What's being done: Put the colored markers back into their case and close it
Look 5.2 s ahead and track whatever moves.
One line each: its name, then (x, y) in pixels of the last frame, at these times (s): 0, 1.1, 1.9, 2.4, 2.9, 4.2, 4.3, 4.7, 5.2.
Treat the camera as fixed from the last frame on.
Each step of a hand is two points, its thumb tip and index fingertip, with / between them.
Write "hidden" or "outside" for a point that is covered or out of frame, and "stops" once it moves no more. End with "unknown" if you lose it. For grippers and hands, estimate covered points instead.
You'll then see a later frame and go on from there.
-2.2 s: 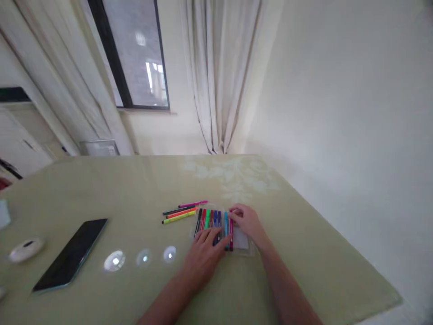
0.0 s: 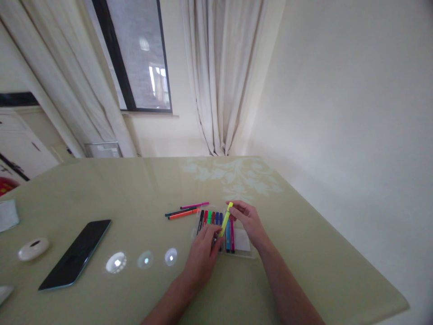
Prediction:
yellow marker: (226, 219) (235, 232) stops
orange marker: (183, 214) (183, 214) (183, 218) (213, 217) (241, 220) (236, 234) (236, 234) (224, 233) (224, 233)
dark green marker: (181, 211) (181, 211) (181, 211) (181, 211) (181, 211) (181, 211) (181, 211) (185, 211) (174, 202)
left hand: (220, 237)/(223, 232) (224, 251)/(237, 242) (179, 220)/(178, 220) (206, 222)/(209, 225) (229, 250)/(234, 236) (222, 254)/(238, 243) (223, 255)/(238, 244) (185, 218)/(189, 211) (168, 211)/(170, 212)
right hand: (230, 208)/(227, 204) (238, 221)/(234, 217) (236, 213)/(234, 213) (222, 212)/(218, 212) (242, 204)/(241, 203) (238, 220)/(235, 218) (238, 220)/(235, 218) (237, 215)/(235, 218) (233, 214)/(232, 216)

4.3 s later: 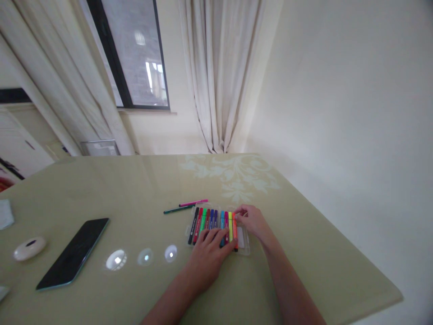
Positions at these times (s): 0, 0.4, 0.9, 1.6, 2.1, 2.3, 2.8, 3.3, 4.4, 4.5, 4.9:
clear plastic marker case: (219, 231) (219, 231) (219, 231) (207, 230) stops
orange marker: (235, 231) (222, 231) stops
dark green marker: (179, 209) (183, 209) (172, 200) (234, 216) (227, 228) stops
pink marker: (194, 203) (194, 203) (194, 203) (194, 203) (194, 203) (194, 203) (194, 203) (197, 202) (222, 212) (222, 212) (224, 217)
left hand: (222, 251)/(237, 241) (184, 215)/(188, 209) (166, 209)/(168, 210) (226, 248)/(226, 228) (222, 248)/(229, 232) (224, 249)/(230, 234) (217, 233)/(220, 220) (193, 198)/(195, 200) (218, 223)/(220, 219) (217, 222)/(219, 219) (224, 227)/(227, 221)
right hand: (237, 217)/(234, 215) (236, 213)/(234, 215) (232, 211)/(231, 214) (234, 199)/(232, 196) (225, 212)/(221, 207) (224, 215)/(222, 211) (228, 207)/(225, 206) (226, 205)/(223, 206) (226, 204)/(227, 207) (226, 204)/(226, 205) (227, 203)/(228, 201)

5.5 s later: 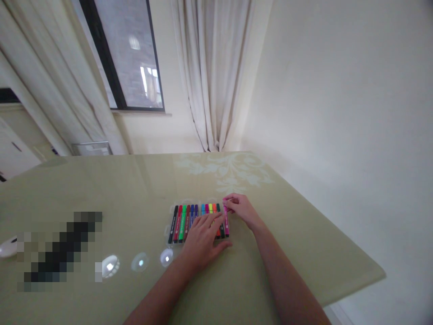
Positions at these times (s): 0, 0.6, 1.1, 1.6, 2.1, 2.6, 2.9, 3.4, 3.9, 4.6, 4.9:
clear plastic marker case: (199, 223) (199, 223) (200, 220) (201, 209) (206, 208) (206, 209) (204, 208) stops
left hand: (227, 239)/(226, 218) (217, 224)/(218, 214) (178, 198)/(174, 200) (207, 211)/(207, 196) (208, 225)/(210, 195) (208, 225)/(207, 194) (208, 222)/(206, 193) (210, 218)/(207, 193) (210, 219)/(207, 193) (210, 214)/(207, 192) (210, 213)/(207, 192)
right hand: (223, 201)/(223, 201) (224, 204)/(222, 196) (226, 194)/(223, 194) (216, 198)/(220, 188) (216, 197)/(217, 190) unknown

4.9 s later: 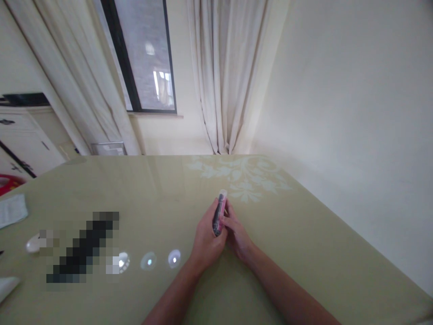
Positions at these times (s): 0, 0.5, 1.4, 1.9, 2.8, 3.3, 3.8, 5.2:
clear plastic marker case: (219, 214) (218, 214) (218, 213) (219, 213) (219, 214) (218, 214) (218, 214) (228, 222)
right hand: (219, 215)/(221, 197) (222, 212)/(221, 198) (219, 221)/(223, 194) (224, 214)/(224, 194) (221, 219)/(223, 194) (221, 220)/(223, 194) (220, 221)/(223, 194) (238, 200)/(230, 197)

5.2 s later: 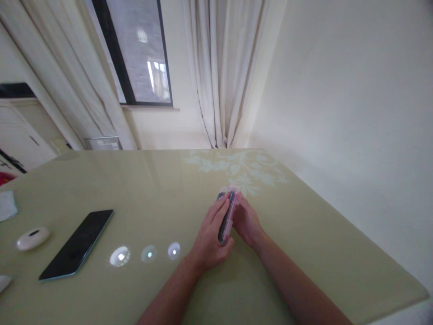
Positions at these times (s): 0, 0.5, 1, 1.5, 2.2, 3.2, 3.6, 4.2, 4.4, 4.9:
clear plastic marker case: (227, 216) (226, 215) (225, 214) (220, 200) (270, 205) (278, 201) (278, 201) (278, 201) (278, 201) (274, 200)
left hand: (225, 237)/(231, 200) (224, 236)/(230, 199) (223, 234)/(228, 197) (221, 210)/(217, 194) (228, 224)/(233, 215) (232, 231)/(236, 218) (232, 233)/(239, 220) (230, 234)/(233, 229) (230, 235)/(232, 235) (231, 228)/(224, 241)
right hand: (236, 194)/(228, 191) (234, 195)/(230, 189) (236, 193)/(229, 190) (236, 192)/(237, 183) (266, 190)/(272, 198) (229, 200)/(225, 196) (215, 214)/(214, 223) (215, 214)/(221, 228) (214, 213)/(221, 226) (272, 188)/(285, 190)

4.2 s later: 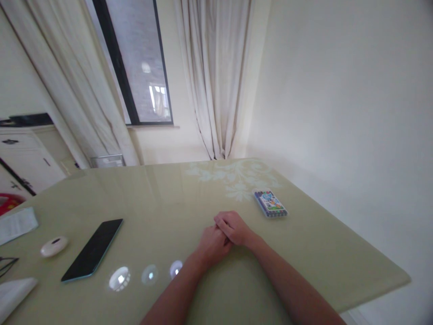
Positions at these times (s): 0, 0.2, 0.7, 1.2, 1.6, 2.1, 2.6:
clear plastic marker case: (270, 203) (270, 203) (268, 204) (240, 208) (204, 217) stops
left hand: (230, 239)/(233, 235) (230, 240)/(232, 240) (230, 232)/(225, 245) (225, 221)/(223, 217) (212, 233)/(202, 211) (203, 226)/(207, 215) (200, 224)/(205, 213)
right hand: (214, 217)/(220, 232) (213, 217)/(221, 231) (267, 193)/(279, 195) (239, 201)/(246, 200) (214, 209)/(213, 209) (220, 205)/(223, 196) (218, 207)/(219, 202)

